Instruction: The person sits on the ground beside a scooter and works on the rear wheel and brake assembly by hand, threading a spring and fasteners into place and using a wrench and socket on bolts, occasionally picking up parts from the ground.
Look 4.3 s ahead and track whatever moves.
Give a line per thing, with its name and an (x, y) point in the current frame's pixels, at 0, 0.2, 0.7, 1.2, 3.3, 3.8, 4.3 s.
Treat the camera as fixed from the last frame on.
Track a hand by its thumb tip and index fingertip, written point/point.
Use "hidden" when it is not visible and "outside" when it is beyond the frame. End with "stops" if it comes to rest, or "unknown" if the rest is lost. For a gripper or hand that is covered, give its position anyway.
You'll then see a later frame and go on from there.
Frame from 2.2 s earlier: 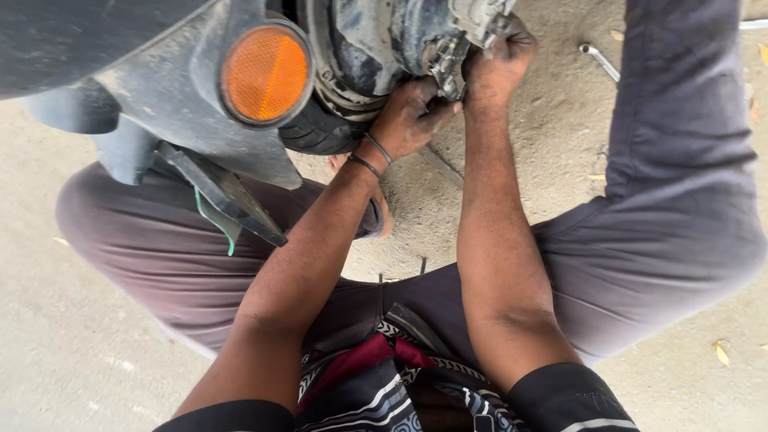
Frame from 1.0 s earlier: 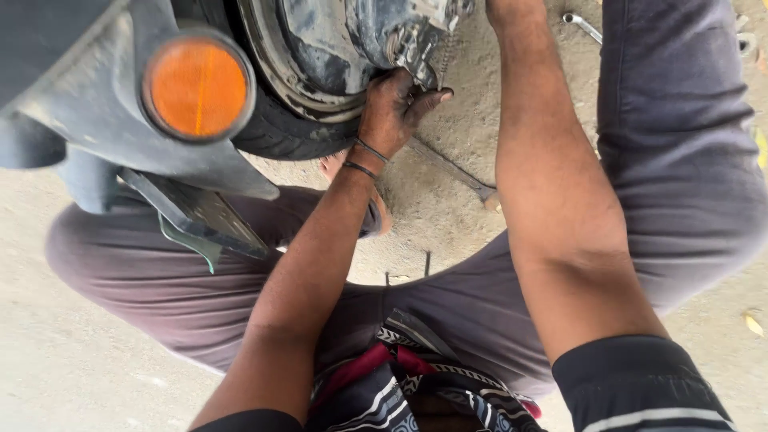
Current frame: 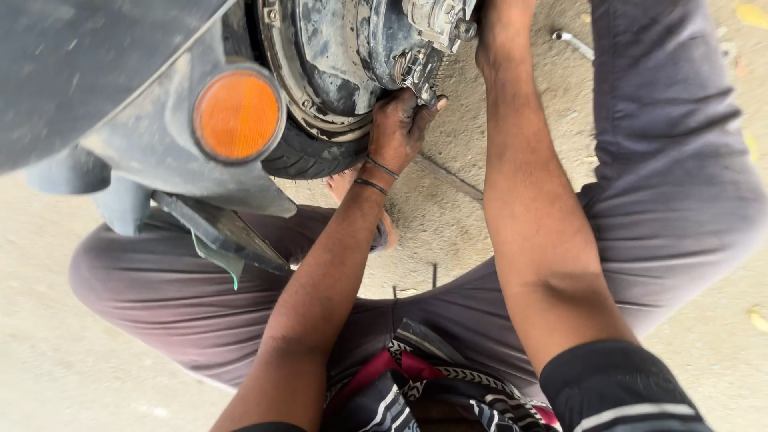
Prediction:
brake rod with coil spring: (437, 68) (446, 64) hidden hidden (438, 94) (441, 85) (446, 75)
metal brake lever arm: (418, 74) (428, 66) (433, 61) (440, 60) (412, 91) (410, 97) (417, 86)
right hand: outside (455, 31)/(458, 31) (449, 39)/(446, 59) (458, 43)/(451, 53) outside unknown

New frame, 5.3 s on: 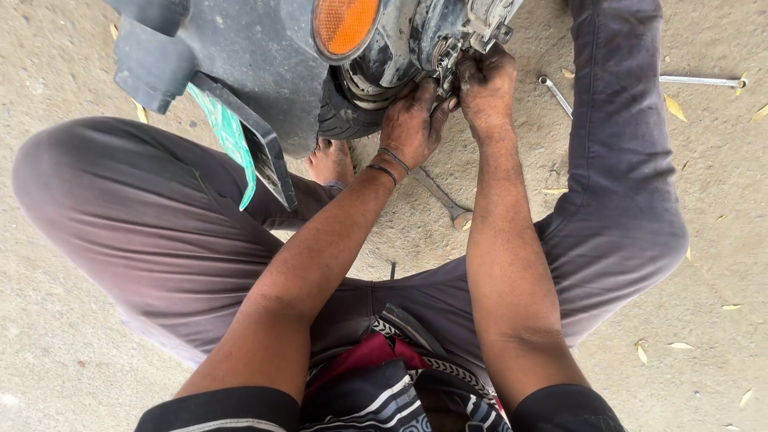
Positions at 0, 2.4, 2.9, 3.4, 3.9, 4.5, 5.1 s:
brake rod with coil spring: hidden hidden (472, 48) (467, 51) (462, 61) stops
small brake adjuster nut: hidden hidden hidden hidden hidden (445, 146) (414, 100)
left hand: (451, 100)/(437, 87) (448, 98)/(425, 110) (439, 88)/(424, 100) (435, 93)/(420, 109) (428, 158)/(417, 142) (420, 128)/(439, 140) (408, 96)/(409, 95)

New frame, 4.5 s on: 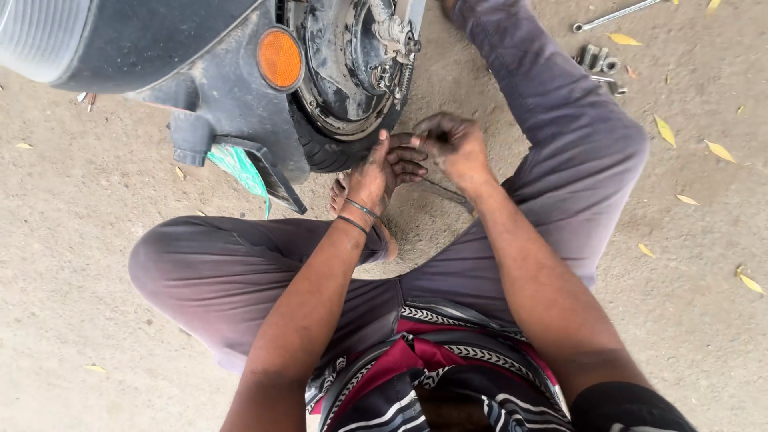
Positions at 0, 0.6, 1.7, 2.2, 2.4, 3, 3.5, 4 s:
small brake adjuster nut: (416, 140) (393, 125) (398, 124) stops
left hand: (393, 135)/(415, 141) (386, 124)/(388, 124) (405, 125)/(401, 129) (405, 122)/(398, 127) (402, 119)/(404, 132) (403, 118)/(401, 129) (406, 120)/(398, 129) (406, 121)/(406, 131)
right hand: (414, 136)/(419, 128) (433, 128)/(438, 124) (430, 134)/(434, 133) stops

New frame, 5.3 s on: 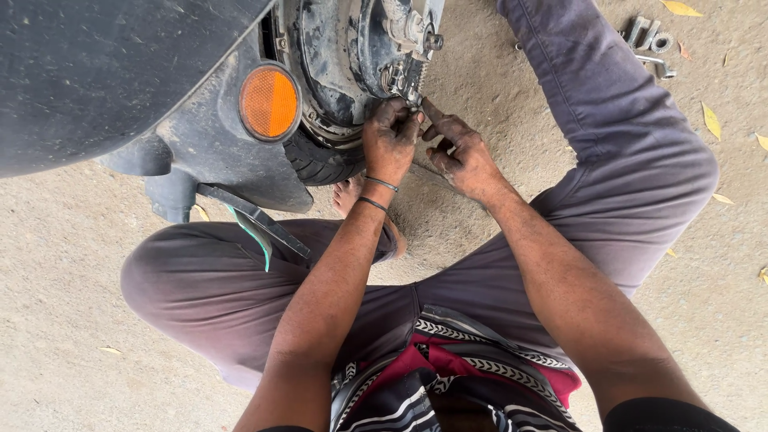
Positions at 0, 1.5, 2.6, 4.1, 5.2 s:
left hand: (420, 115)/(416, 111) (423, 110)/(419, 118) (426, 107)/(416, 123) (419, 116)/(412, 106) (409, 109)/(422, 125)
right hand: (430, 155)/(423, 100) (446, 135)/(443, 107) (449, 132)/(448, 124) (427, 89)/(424, 94) (433, 79)/(424, 116)

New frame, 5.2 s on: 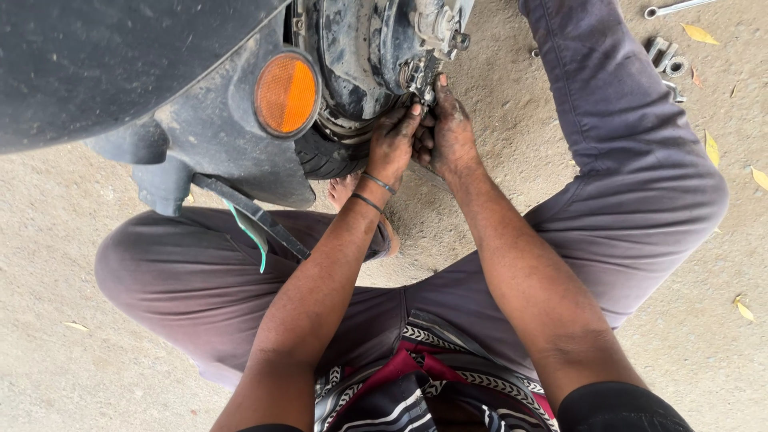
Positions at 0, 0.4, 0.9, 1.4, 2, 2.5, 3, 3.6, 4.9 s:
large combination wrench: (443, 183) (443, 183) (443, 183) (443, 183) (443, 183) (443, 183) (443, 183) (443, 183) (466, 161)
left hand: (418, 106)/(429, 125) (434, 111)/(426, 121) (435, 108)/(432, 123) (434, 109)/(433, 125) (422, 105)/(422, 101) (419, 110)/(419, 103) (424, 110)/(419, 104) (439, 110)/(416, 114) (430, 90)/(431, 84)
right hand: (447, 78)/(433, 115) (448, 80)/(422, 89) (444, 94)/(430, 107) (443, 94)/(427, 109) (446, 100)/(431, 89) (443, 101)/(429, 96) (439, 103)/(429, 95) (443, 94)/(435, 93) (468, 126)/(459, 150)

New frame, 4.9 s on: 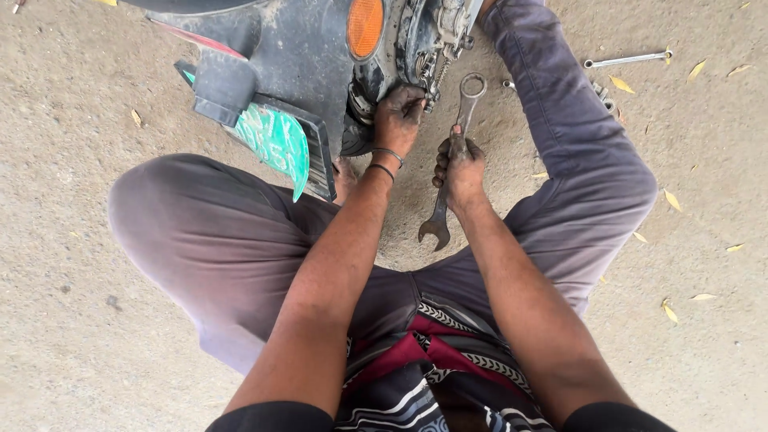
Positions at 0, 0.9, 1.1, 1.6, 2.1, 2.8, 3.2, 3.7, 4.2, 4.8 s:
large combination wrench: (452, 162) (441, 172) (451, 165) (468, 156) (451, 157) (442, 169) (446, 166) (433, 165) stops
small brake adjuster nut: hidden (430, 106) (427, 104) (427, 107) (424, 109) (422, 109) (421, 110) (420, 112) stops
left hand: (426, 97)/(428, 91) (432, 100)/(431, 83) (431, 102)/(429, 85) (435, 112)/(431, 89) (435, 114)/(428, 106) (433, 114)/(429, 100) (432, 115)/(428, 98) (413, 123)/(422, 86) (407, 131)/(420, 109) (407, 128)/(418, 118)
right hand: (457, 129)/(447, 151) (440, 138)/(435, 159) (447, 136)/(440, 158) (465, 122)/(458, 148) (439, 127)/(441, 150) (434, 142)/(433, 160) (437, 141)/(434, 155) (421, 134)/(425, 132) (412, 115)/(405, 124) (412, 117)/(404, 125)

